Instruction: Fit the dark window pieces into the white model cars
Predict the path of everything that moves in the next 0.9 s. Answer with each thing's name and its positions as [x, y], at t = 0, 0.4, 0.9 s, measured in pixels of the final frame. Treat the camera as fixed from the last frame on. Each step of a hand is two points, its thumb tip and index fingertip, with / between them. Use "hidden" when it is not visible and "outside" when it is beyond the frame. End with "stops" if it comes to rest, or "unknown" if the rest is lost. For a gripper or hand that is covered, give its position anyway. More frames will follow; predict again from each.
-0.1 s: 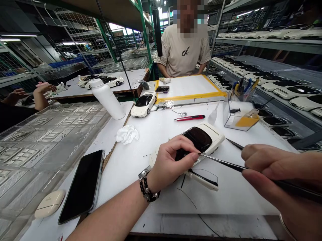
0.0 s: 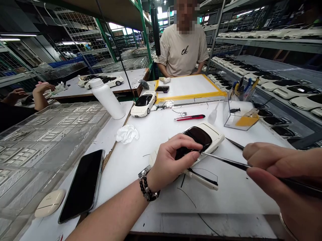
metal tweezers: [253, 170] [264, 163] [260, 170]
left hand: [200, 155]/[203, 149] [198, 152]/[201, 144] [204, 158]/[209, 155]
right hand: [246, 171]/[279, 193] [255, 159]/[291, 173] [249, 167]/[283, 178]

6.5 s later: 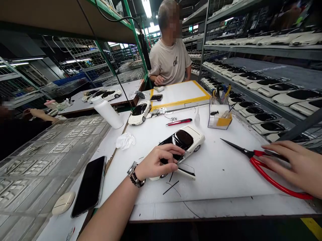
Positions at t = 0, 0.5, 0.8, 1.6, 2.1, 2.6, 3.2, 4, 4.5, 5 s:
white model car with dark roof: [178, 145] [173, 146] [171, 148] [163, 158] [162, 157] [162, 157] [164, 156] [169, 152] stops
small translucent glue bottle: [197, 118] [197, 118] [196, 118] [212, 136] [192, 148] [188, 151] [188, 151] [191, 113] [191, 116] [192, 118]
left hand: [180, 167]/[174, 173] [178, 164]/[170, 173] [178, 163]/[171, 172] [159, 138]/[166, 156] [161, 140]/[170, 151] [162, 141]/[171, 151] [163, 141]/[171, 152] [164, 142]/[173, 150] [166, 145]/[170, 154] [167, 145]/[171, 155]
right hand: [262, 157]/[263, 149] [204, 126]/[207, 123] [194, 121]/[200, 120] [214, 132]/[221, 132] [189, 145]/[201, 150] [186, 147]/[199, 151] [187, 147]/[200, 152] [191, 117]/[197, 114] [190, 115]/[193, 114] [200, 123]/[205, 123]

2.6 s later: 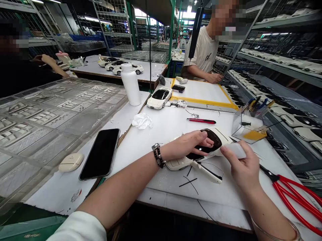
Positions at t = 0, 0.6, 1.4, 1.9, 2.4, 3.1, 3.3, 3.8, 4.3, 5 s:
white model car with dark roof: [199, 149] [201, 148] [207, 146] [208, 144] [209, 145] [211, 144] [212, 143] [210, 146] stops
metal tweezers: hidden hidden hidden hidden hidden hidden [271, 146] [260, 166] [246, 173] [240, 174]
small translucent glue bottle: [233, 151] [234, 151] [232, 115] [218, 118] [225, 121] stops
left hand: [211, 132]/[207, 145] [211, 132]/[206, 147] [210, 134]/[207, 145] [213, 138]/[203, 149] [215, 138]/[205, 150] [212, 138]/[204, 150] [214, 139]/[205, 151] [213, 138]/[204, 150] [213, 139]/[203, 150] [213, 142]/[204, 152]
right hand: [221, 147]/[231, 155] [222, 147]/[232, 156] [227, 118]/[235, 117] [216, 117]/[219, 117] [231, 128]/[235, 129] unknown

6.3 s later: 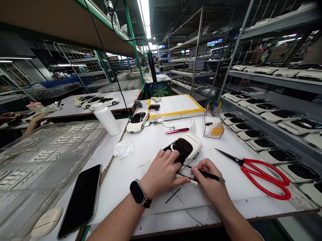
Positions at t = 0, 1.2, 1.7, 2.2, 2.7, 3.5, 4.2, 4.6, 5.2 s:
white model car with dark roof: [179, 153] [174, 158] stops
metal tweezers: [205, 173] [191, 150] [190, 152] [191, 148] [189, 152] [196, 144] [228, 120] [256, 128] [200, 159]
left hand: [190, 182]/[179, 168] [171, 153]/[166, 160] stops
right hand: [193, 167]/[200, 171] [183, 156]/[187, 156] [184, 157]/[187, 157] [183, 155]/[185, 155] [182, 157]/[186, 157] [187, 151]/[190, 151] [225, 118]/[224, 115] [242, 119]/[250, 111] [192, 150]/[194, 147]

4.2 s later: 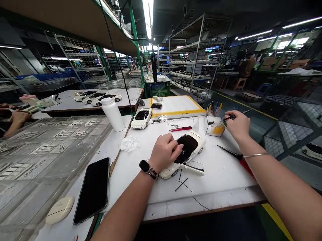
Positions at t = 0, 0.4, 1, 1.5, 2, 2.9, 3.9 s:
metal tweezers: [229, 118] [256, 123] [207, 150] [212, 148] [248, 107] [197, 136] [198, 136]
left hand: [181, 144]/[175, 150] [181, 144]/[176, 150] [182, 145]/[176, 151] [189, 160]/[184, 150] [190, 162]/[189, 143] [190, 156]/[182, 138] [187, 154]/[182, 140]
right hand: [226, 117]/[225, 114] [244, 116]/[250, 110] [199, 143]/[201, 141] [204, 138]/[206, 136] [243, 102]/[244, 100] [191, 136]/[191, 138] [193, 138]/[191, 139]

